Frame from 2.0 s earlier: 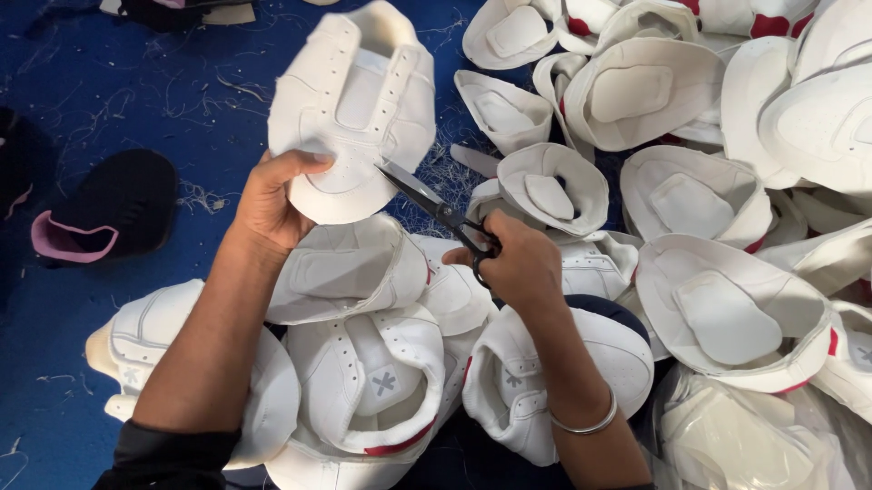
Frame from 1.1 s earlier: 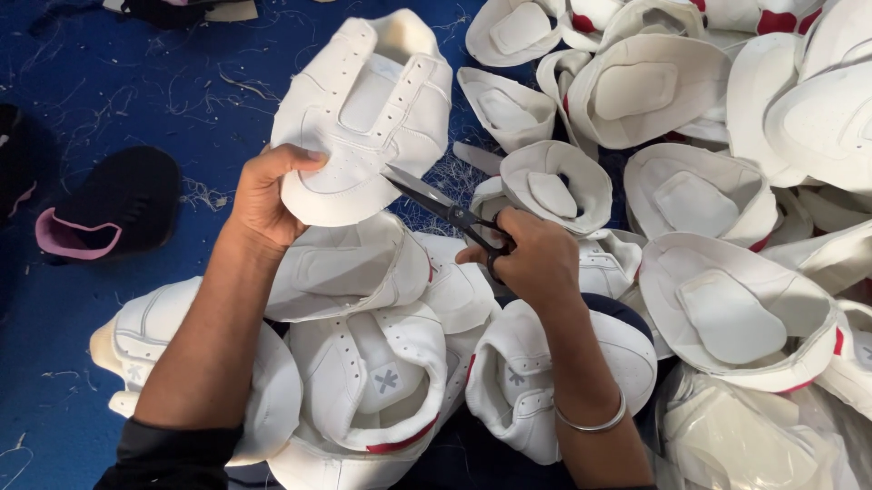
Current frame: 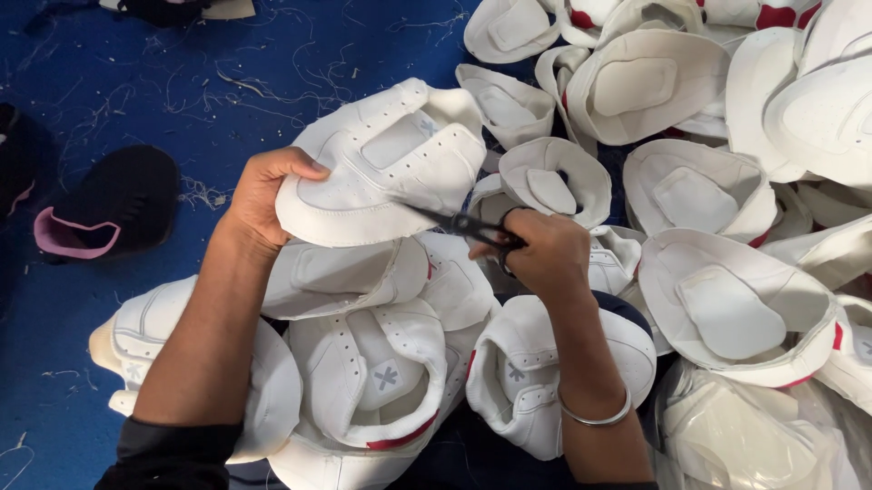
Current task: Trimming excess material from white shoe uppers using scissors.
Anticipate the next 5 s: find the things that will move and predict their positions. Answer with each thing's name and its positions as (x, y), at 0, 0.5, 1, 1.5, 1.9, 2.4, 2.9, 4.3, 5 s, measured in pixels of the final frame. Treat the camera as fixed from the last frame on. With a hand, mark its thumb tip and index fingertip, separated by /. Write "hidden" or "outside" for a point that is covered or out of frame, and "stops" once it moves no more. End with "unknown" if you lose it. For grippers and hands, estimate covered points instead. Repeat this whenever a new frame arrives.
black-handled scissors: (461, 225) (491, 176) (519, 184) (494, 209) (596, 180) (583, 188) (583, 186) (439, 190) (435, 198)
white shoe upper with red heel: (381, 163) (372, 124) (420, 154) (457, 179) (424, 119) (491, 165) (477, 157) (372, 86) (392, 101)
left hand: (315, 169)/(349, 172) (330, 175)/(340, 130) (383, 223)/(393, 179) (403, 252)/(422, 226) (388, 200)/(394, 170) (435, 235)/(438, 237) (449, 238)/(444, 179) (365, 142)/(353, 130) (366, 156)/(366, 137)
right hand: (475, 244)/(514, 245) (475, 221)/(517, 228) (478, 216)/(505, 216) (491, 219)/(516, 221) (516, 193)/(531, 199) (522, 218)/(511, 197) (501, 228)/(501, 192) (457, 227)/(482, 218) (441, 244)/(482, 244)

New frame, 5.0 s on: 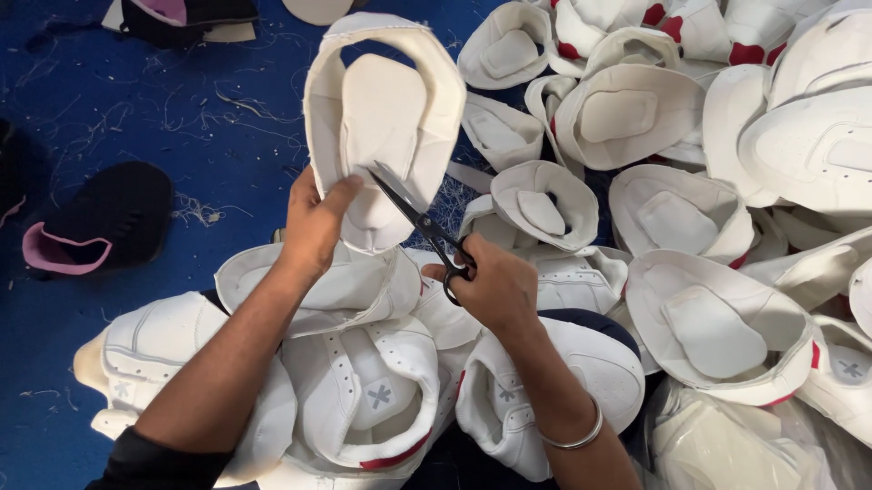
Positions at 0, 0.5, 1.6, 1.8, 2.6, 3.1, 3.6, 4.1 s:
black-handled scissors: (424, 223) (422, 221) (446, 206) (447, 205) (449, 208) (473, 203) (473, 204) (497, 195)
white shoe upper with red heel: (381, 129) (387, 136) (286, 106) (305, 113) (287, 107) (305, 113) (344, 121) (385, 132)
left hand: (356, 182)/(356, 163) (360, 183)/(361, 156) (343, 171)/(318, 143) (354, 177)/(330, 148) (349, 177)/(325, 150) (355, 179)/(329, 152) (379, 195)/(361, 162) (358, 194)/(345, 154)
right hand: (430, 269)/(470, 267) (449, 263)/(469, 261) (421, 262)/(479, 242) (438, 252)/(472, 256) (420, 261)/(476, 253) (447, 238)/(464, 247) (445, 244)/(472, 254) (464, 244)/(501, 247)

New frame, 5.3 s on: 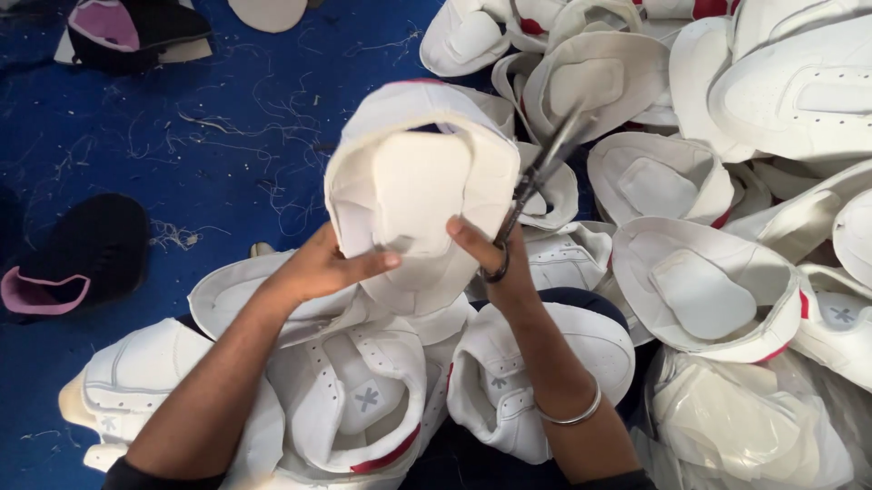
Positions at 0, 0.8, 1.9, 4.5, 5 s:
black-handled scissors: (529, 184) (676, 191) (468, 167) (393, 195) (534, 235)
white shoe upper with red heel: (420, 191) (293, 304) hidden hidden hidden
bunch of white shoe uppers: (307, 361) (307, 361) (133, 230) hidden (188, 239)
left hand: (398, 264)/(390, 228) (356, 295)/(345, 242) outside unknown
right hand: (448, 228)/(451, 204) (675, 185)/(644, 169) (424, 224)/(427, 230) (393, 242)/(412, 233) (531, 287)/(538, 275)

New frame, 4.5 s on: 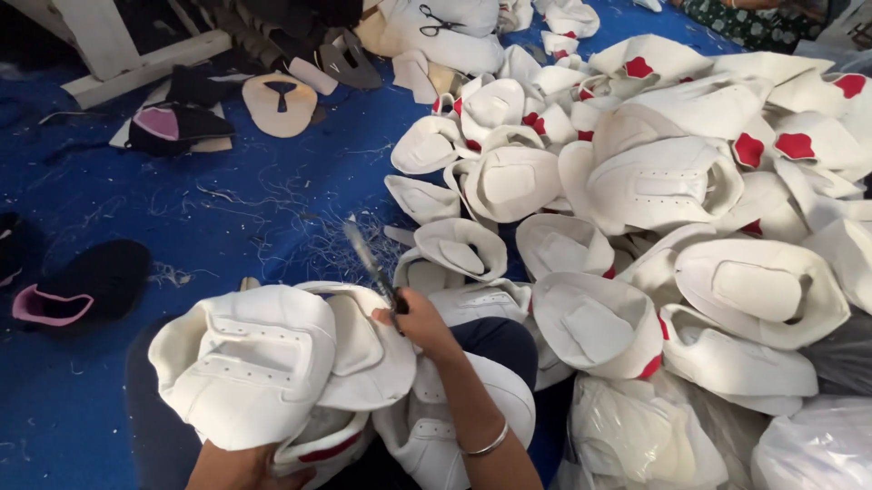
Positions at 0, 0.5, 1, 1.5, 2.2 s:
black-handled scissors: (379, 276) (484, 317) (516, 356) (561, 351) (601, 371)
bunch of white shoe uppers: hidden (236, 277) (293, 175) (337, 97) (337, 97)
white shoe upper with eyelets: (450, 415) (450, 415) (450, 415) (475, 429) (481, 418)
right hand: (373, 312)/(389, 309) (480, 357)/(487, 350) (496, 373)/(505, 372) (537, 373)/(531, 378) (587, 378)/(573, 383)

